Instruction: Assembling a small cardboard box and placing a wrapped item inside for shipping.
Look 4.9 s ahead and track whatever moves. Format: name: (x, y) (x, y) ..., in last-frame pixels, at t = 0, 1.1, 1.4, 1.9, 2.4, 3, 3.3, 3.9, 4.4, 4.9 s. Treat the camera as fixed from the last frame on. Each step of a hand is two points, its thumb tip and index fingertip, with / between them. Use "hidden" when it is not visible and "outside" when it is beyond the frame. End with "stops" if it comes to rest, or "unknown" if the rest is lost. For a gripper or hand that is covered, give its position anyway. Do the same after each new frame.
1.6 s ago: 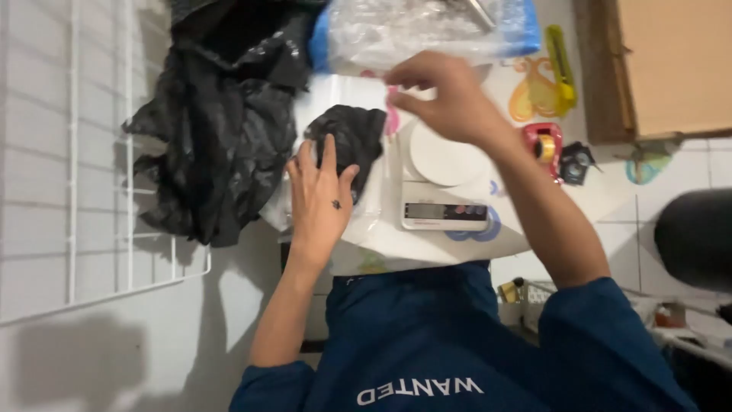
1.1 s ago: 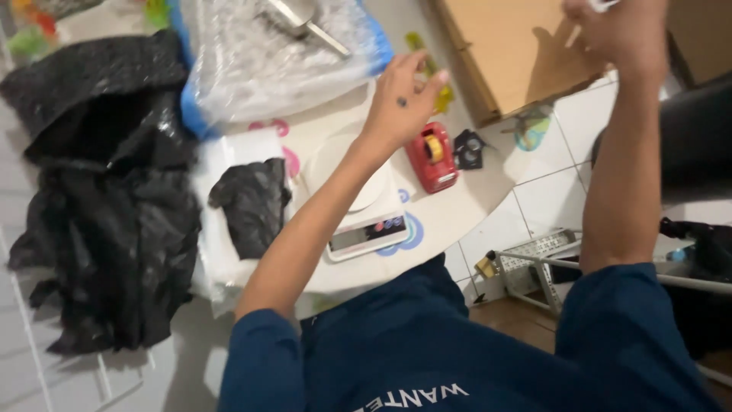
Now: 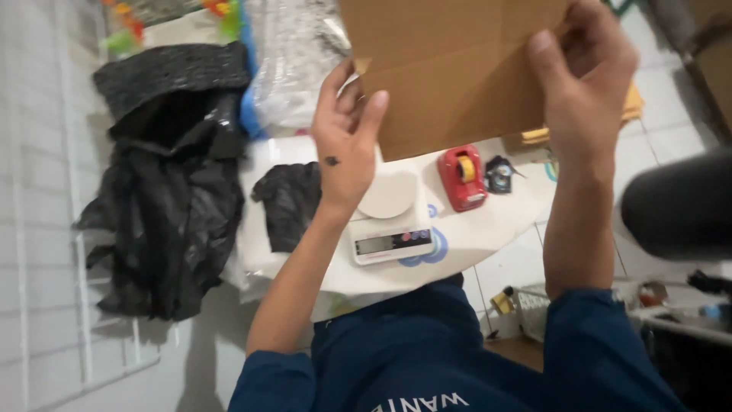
small brown cardboard box: (457, 66) (316, 82) (345, 54) (333, 105) (288, 97) (321, 76) (333, 73) (344, 75) (322, 82) (295, 90)
left hand: (382, 96)/(354, 59) (280, 123)/(269, 92) (290, 165)/(302, 142) (267, 185)/(269, 132) (273, 151)/(238, 96) (288, 157)/(286, 131) (296, 153)/(313, 158) (353, 157)/(245, 96) (317, 149)/(267, 140) (315, 161)/(266, 156)
right hand: (540, 33)/(551, 25) (406, 81)/(403, 103) (463, 46)/(429, 46) (436, 73)/(414, 71) (401, 139)/(402, 97) (375, 141)/(382, 100) (430, 108)/(418, 91) (420, 104)/(427, 107) (403, 124)/(394, 103) (379, 133)/(386, 64)

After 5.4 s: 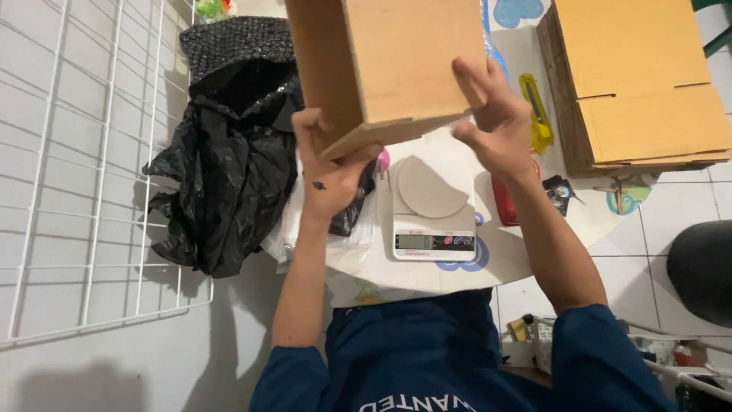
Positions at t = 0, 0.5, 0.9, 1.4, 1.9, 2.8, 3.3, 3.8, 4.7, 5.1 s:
small brown cardboard box: (389, 64) (408, 65) (392, 64) (414, 106) (402, 128) (390, 85) (440, 53) (447, 27) outside outside
left hand: (375, 145)/(329, 133) (379, 201)/(346, 101) (335, 145)/(326, 102) (360, 141)/(357, 141) (350, 146)/(356, 134) (330, 150)/(344, 132) (369, 37)/(366, 50) outside/(372, 1) outside outside/(352, 19)
right hand: (463, 125)/(466, 61) (492, 88)/(493, 52) (477, 91)/(479, 76) (495, 97)/(485, 113) (475, 131)/(469, 143) (482, 143)/(476, 151) (527, 62)/(515, 82) (523, 26)/(526, 9) (463, 8)/(515, 44) outside

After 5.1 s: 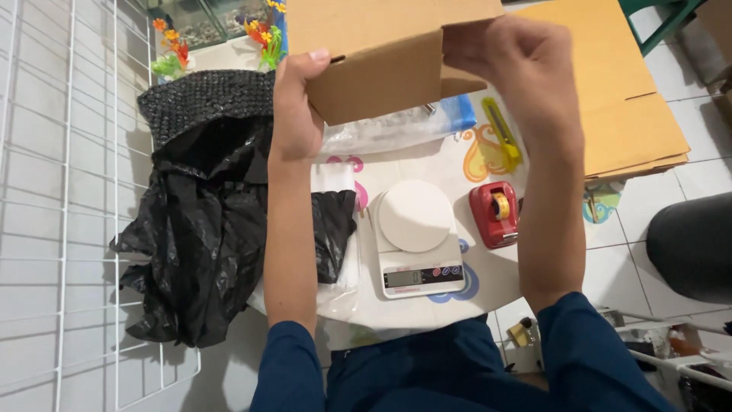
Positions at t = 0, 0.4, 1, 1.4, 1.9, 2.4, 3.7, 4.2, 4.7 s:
small brown cardboard box: (387, 51) (395, 47) (429, 50) (391, 46) (370, 67) (407, 135) (375, 176) (363, 173) (364, 162)
left hand: (324, 57)/(315, 83) (328, 82)/(334, 45) (360, 107)/(361, 74) (263, 35)/(293, 7) (268, 65)/(280, 63) (312, 198)/(252, 171) (346, 273)/(292, 228) (337, 274)/(281, 245) (375, 275)/(322, 254)
right hand: (489, 27)/(455, 43) (487, 27)/(462, 29) (504, 46)/(496, 4) (471, 94)/(469, 90) (460, 95)/(448, 98) (439, 190)/(431, 188) (374, 230)/(372, 204) (399, 192)/(493, 84) (401, 155)/(458, 63)

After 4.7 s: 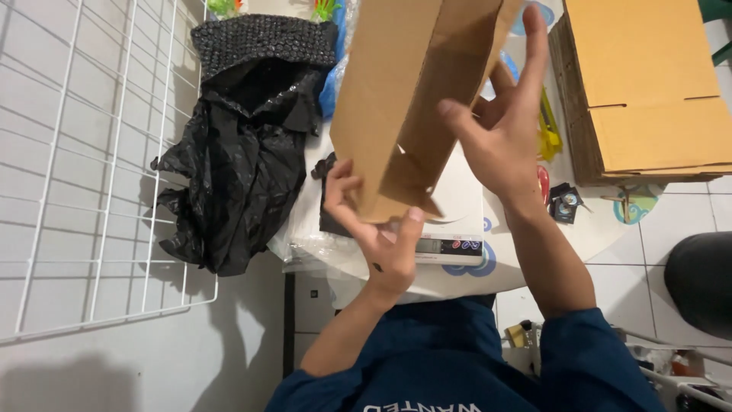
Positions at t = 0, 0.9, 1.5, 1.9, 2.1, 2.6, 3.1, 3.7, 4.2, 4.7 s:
small brown cardboard box: (417, 101) (399, 127) (395, 141) (396, 139) (397, 144) (395, 153) (391, 138) (397, 129) (385, 138) (388, 139)
left hand: (408, 214)/(361, 185) (403, 160)/(315, 93) (369, 79)/(358, 20) (367, 79)/(356, 21) (358, 79)/(346, 23) (357, 76)/(350, 25) (366, 82)/(352, 26) (385, 97)/outside (360, 78)/(311, 24) (367, 96)/(314, 32)
right hand: (453, 102)/(530, 12) (469, 114)/(475, 52) (450, 136)/(467, 57) (462, 120)/(428, 73) (452, 124)/(448, 64) (455, 106)/(418, 78) (445, 115)/(441, 145) (444, 107)/(454, 111) (450, 111)/(437, 77) (443, 157)/outside

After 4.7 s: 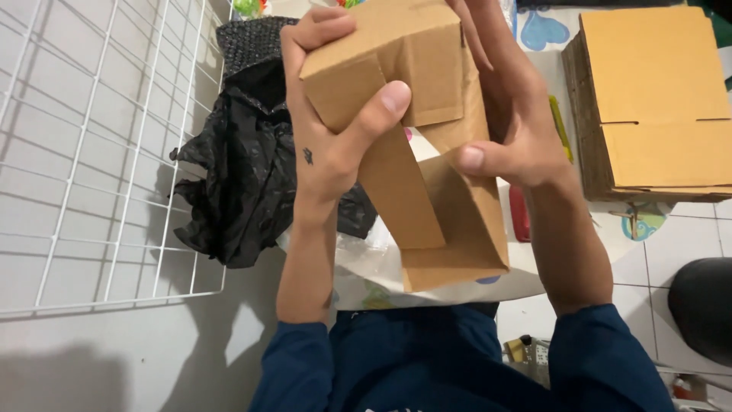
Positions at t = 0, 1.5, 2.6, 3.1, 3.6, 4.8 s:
small brown cardboard box: (412, 135) (393, 125) (331, 139) (341, 135) (343, 134) (333, 135)
left hand: (395, 92)/(349, 30) (337, 126)/(301, 136) (369, 163)/(372, 143) (385, 166)/(386, 136) (389, 172)/(391, 141) (385, 186)/(363, 175)
right hand: (464, 153)/outside (452, 142)/(465, 84) (406, 180)/(385, 149) (425, 175)/(418, 156) (440, 182)/(427, 165) (444, 166)/(433, 138)

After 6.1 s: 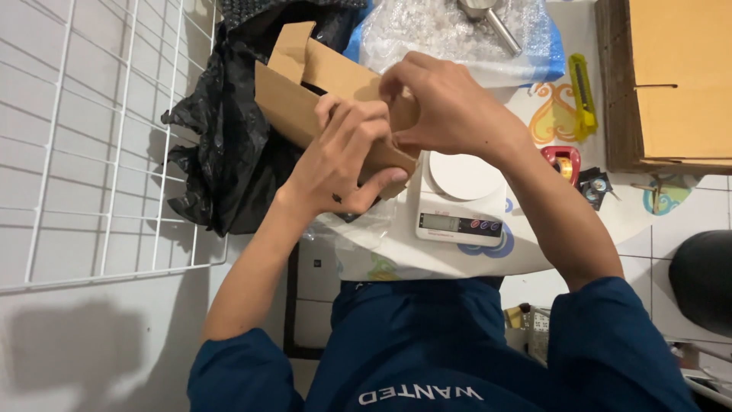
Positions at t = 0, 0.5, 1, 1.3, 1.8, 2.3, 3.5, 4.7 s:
small brown cardboard box: (337, 105) (343, 110) (349, 107) (367, 126) (394, 117) (425, 112) (429, 110) (448, 83)
left hand: (404, 169)/(384, 139) (370, 124)/(343, 56) (316, 89)/(267, 32) (345, 160)/(246, 39) (364, 183)/(255, 53) (371, 179)/(292, 84) (374, 152)/(318, 86) (296, 118)/(354, 97)
right hand: (402, 135)/(391, 98) (399, 143)/(395, 89) (408, 149)/(410, 95) (450, 186)/(451, 105) (499, 164)/(517, 64) (521, 157)/(547, 77) (537, 144)/(579, 40) (515, 208)/(541, 179)

